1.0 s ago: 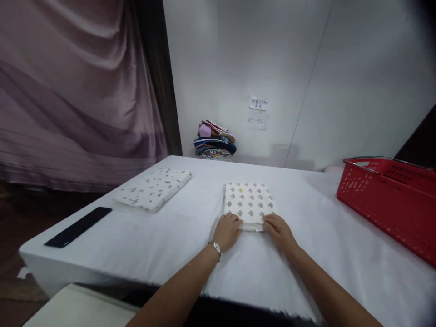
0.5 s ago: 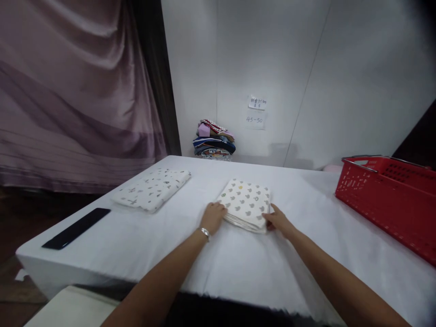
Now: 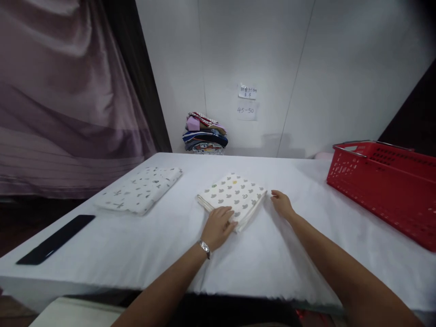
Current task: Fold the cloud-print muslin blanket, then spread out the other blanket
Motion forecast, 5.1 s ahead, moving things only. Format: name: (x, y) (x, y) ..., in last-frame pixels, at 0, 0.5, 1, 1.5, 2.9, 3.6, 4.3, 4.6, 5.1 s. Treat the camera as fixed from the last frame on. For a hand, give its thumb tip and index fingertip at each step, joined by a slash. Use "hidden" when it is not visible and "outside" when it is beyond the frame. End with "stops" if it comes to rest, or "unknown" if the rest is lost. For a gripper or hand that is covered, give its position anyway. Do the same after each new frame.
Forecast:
left hand: (234, 223)/(236, 213) (240, 227)/(241, 214) (239, 226)/(240, 215) (241, 228)/(242, 216) (243, 234)/(245, 217) (244, 235)/(246, 218) (244, 235)/(246, 219) (244, 235)/(246, 219) (240, 232)/(241, 216)
right hand: (271, 198)/(270, 191) (263, 196)/(262, 185) (265, 193)/(261, 185) (267, 193)/(263, 186) (269, 193)/(265, 188) (268, 193)/(265, 187) (264, 191)/(262, 183) (250, 201)/(251, 192) (242, 204)/(243, 195)

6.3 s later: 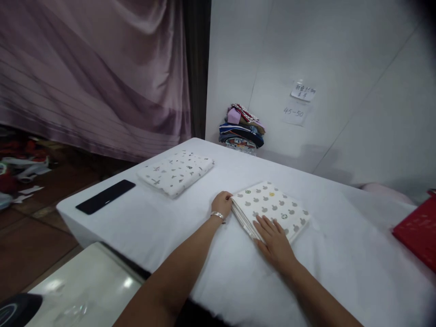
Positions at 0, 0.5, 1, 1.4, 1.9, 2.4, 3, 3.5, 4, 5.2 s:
left hand: (230, 199)/(233, 198) (231, 202)/(234, 196) (237, 209)/(237, 212) (238, 211)/(240, 215) (240, 212)/(240, 216) (240, 211)/(242, 213) (239, 213)/(243, 211) (238, 218)/(243, 215) (236, 218)/(236, 218) (241, 212)/(240, 218)
right hand: (258, 240)/(253, 223) (248, 219)/(249, 216) (249, 215)/(247, 218) (248, 214)/(249, 218) (251, 215)/(250, 218) (250, 218)/(248, 222) (250, 217)/(248, 218) (249, 219)/(247, 221) (246, 220)/(246, 221) (249, 220)/(248, 219)

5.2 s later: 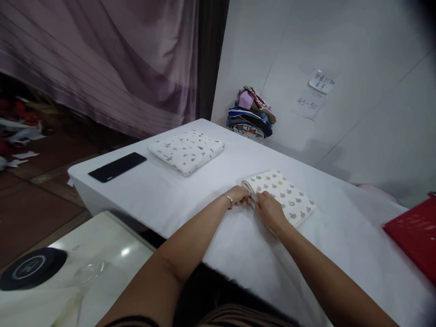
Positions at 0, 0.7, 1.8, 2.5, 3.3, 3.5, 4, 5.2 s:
left hand: (251, 194)/(250, 200) (251, 189)/(247, 188) (250, 190)/(255, 190) (259, 202)/(262, 193) (257, 203)/(256, 189) stops
right hand: (259, 202)/(257, 202) (255, 204)/(253, 202) (267, 237)/(257, 222) (269, 226)/(263, 209) (264, 184)/(267, 175) (262, 180)/(265, 172) (268, 176)/(271, 170) (306, 212)/(302, 210)

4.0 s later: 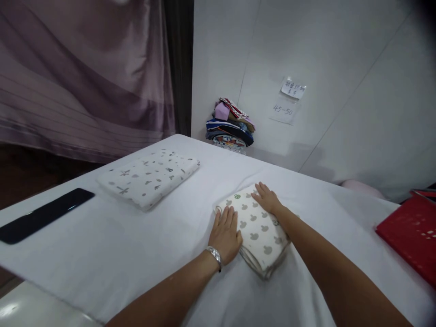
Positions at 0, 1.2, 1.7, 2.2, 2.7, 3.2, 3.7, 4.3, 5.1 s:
folded cloud-print muslin blanket: (256, 226) (260, 222) (259, 223) (278, 227) (277, 231) (277, 225) stops
left hand: (238, 233)/(237, 214) (239, 230)/(238, 212) (237, 225)/(237, 213) (252, 244)/(253, 239) (254, 246)/(254, 248) (252, 247)/(250, 251) (252, 245)/(253, 249) (253, 240)/(246, 252) (248, 231)/(239, 222)
right hand: (251, 194)/(254, 185) (295, 237)/(292, 232) (282, 241)/(269, 252) (306, 243)/(318, 261) (276, 221)/(272, 208) (246, 208)/(250, 197) (252, 215)/(253, 203) (284, 232)/(289, 221) (304, 243)/(310, 228)

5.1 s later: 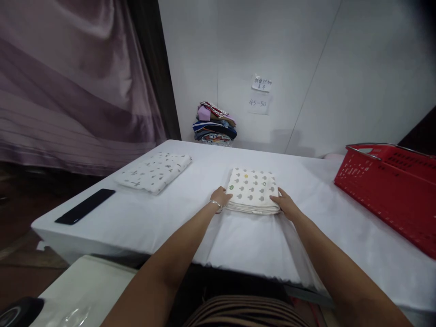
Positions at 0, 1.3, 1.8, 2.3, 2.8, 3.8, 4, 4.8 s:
folded cloud-print muslin blanket: (252, 189) (252, 190) (252, 191) (253, 192) (263, 196) stops
left hand: (232, 196)/(226, 192) (227, 208)/(229, 206) (226, 209)/(232, 207) (231, 198)/(225, 194) (253, 210)/(252, 214) (232, 184)/(236, 181) (230, 183)/(234, 181) (252, 187)/(249, 179)
right hand: (271, 195)/(277, 186) (279, 212)/(275, 206) (278, 213)/(274, 209) (273, 197)/(280, 194) (284, 192)/(286, 185) (252, 216)/(250, 199) unknown

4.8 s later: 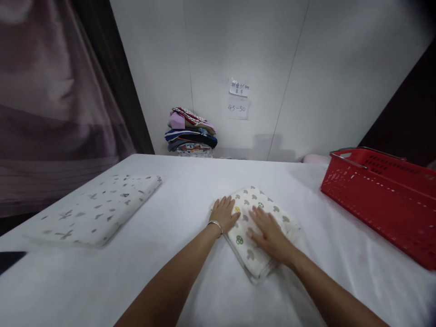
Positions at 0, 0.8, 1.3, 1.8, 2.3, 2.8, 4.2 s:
folded cloud-print muslin blanket: (255, 227) (256, 229) (260, 228) (234, 222) (234, 227) stops
left hand: (239, 213)/(235, 201) (228, 215)/(219, 202) (241, 235)/(232, 233) unknown
right hand: (251, 234)/(250, 213) (277, 215)/(280, 207) (275, 213)/(278, 209) (256, 230)/(262, 215) (262, 246)/(257, 237) (249, 251)/(245, 252) (251, 254)/(240, 247)

